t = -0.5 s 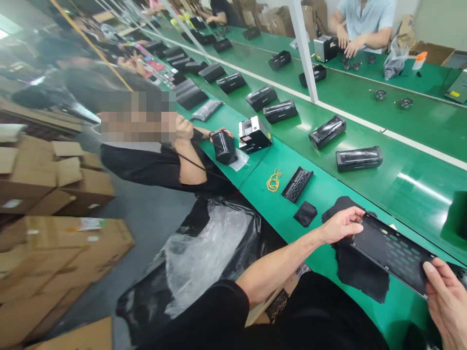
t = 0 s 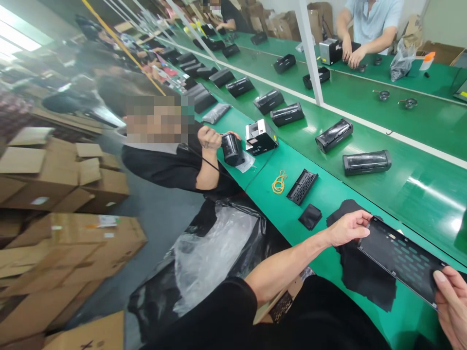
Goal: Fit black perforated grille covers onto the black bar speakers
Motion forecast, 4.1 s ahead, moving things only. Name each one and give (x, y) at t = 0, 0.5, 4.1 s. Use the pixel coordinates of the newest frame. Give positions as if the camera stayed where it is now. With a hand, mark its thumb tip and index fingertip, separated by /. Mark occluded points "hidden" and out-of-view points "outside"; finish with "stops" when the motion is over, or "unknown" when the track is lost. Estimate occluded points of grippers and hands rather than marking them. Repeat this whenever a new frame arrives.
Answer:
black perforated grille cover: (404, 261) (400, 250) hidden
black mesh fabric sheet: (402, 262) (399, 251) hidden
left hand: (374, 238)/(372, 224) (370, 265)/(391, 237) unknown
right hand: (432, 274)/(436, 271) (431, 266)/(431, 267) (443, 263)/outside

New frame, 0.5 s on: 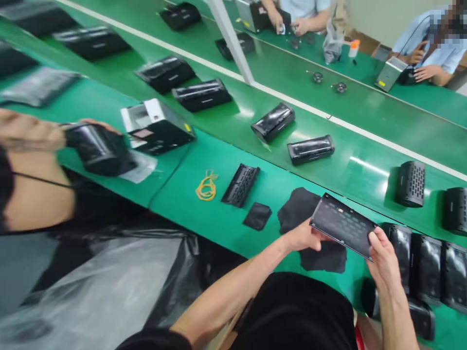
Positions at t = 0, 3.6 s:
right hand: (367, 230)/(369, 231) (373, 227)/(412, 185)

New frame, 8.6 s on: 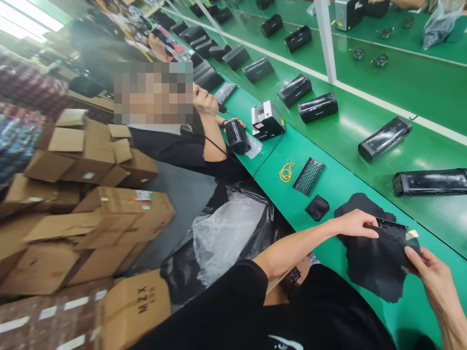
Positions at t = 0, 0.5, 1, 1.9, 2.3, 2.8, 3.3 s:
black perforated grille cover: (387, 233) (381, 238) (397, 254) (402, 274) (403, 273) (406, 276) (406, 280)
black mesh fabric sheet: (393, 244) (381, 239) (397, 255) (401, 275) (402, 274) (405, 277) (404, 281)
left hand: (380, 239)/(376, 235) (365, 219)/(360, 218) (377, 231)/(375, 221) (380, 243)/(381, 234) (377, 242)/(382, 233) (380, 243)/(385, 234) (380, 246)/(387, 237)
right hand: (406, 247)/(403, 253) (404, 233)/(406, 236) (423, 259)/(434, 260) (436, 285)/(443, 287) (438, 285)/(444, 287) (444, 286)/(447, 288) (444, 292)/(444, 283)

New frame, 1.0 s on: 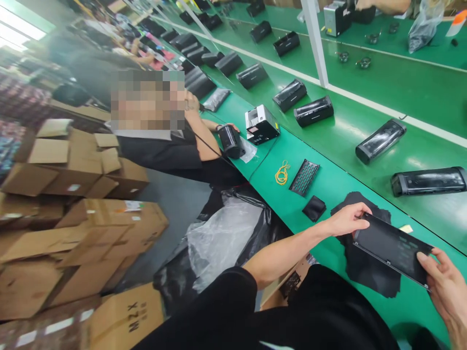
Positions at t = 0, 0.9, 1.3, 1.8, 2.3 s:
black perforated grille cover: (393, 249) (397, 267) (398, 267) (402, 268) (401, 272)
black mesh fabric sheet: (392, 250) (396, 268) (397, 268) (401, 269) (400, 273)
left hand: (372, 228)/(370, 218) (375, 238)/(376, 230) (372, 237)/(377, 229) (375, 238)/(380, 229) (375, 241)/(381, 232)
right hand: (417, 251)/(428, 253) (429, 275)/(437, 277) (431, 275)/(438, 277) (437, 275)/(441, 278) (438, 282)/(438, 274)

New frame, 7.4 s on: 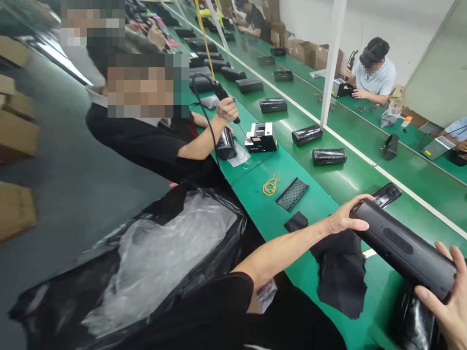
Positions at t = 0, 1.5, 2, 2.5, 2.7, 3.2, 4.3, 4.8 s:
black perforated grille cover: (292, 193) (292, 193) (292, 193) (293, 193) (322, 212) (350, 242) stops
black mesh fabric sheet: hidden hidden hidden hidden (345, 291) (352, 298) (362, 300) (355, 271)
black bar speaker: (404, 250) (367, 266) hidden hidden hidden hidden hidden hidden
left hand: (367, 230)/(374, 199) (359, 240)/(361, 225) (322, 185)/(321, 189) (284, 199)/(283, 202) (307, 210)/(306, 211) (356, 293)/(367, 273) (358, 296)/(362, 290) (348, 255)/(352, 256)
right hand: (419, 276)/(450, 248) (373, 290)/(385, 280) unknown

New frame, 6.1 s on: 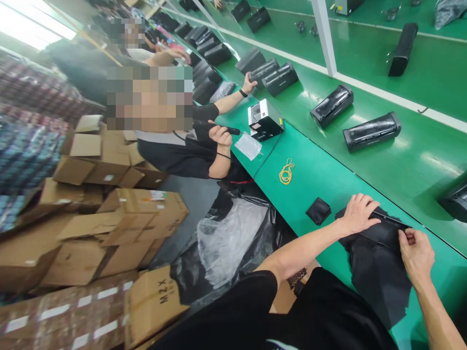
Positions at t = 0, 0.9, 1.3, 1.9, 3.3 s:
left hand: (381, 223)/(377, 209) (380, 222)/(376, 220) (378, 219)/(373, 218) (377, 217)/(377, 212) (381, 219)/(379, 217)
right hand: (402, 230)/(404, 236) (401, 236)/(400, 236) (401, 232)/(401, 234) (402, 226)/(410, 223) (395, 225)/(397, 225)

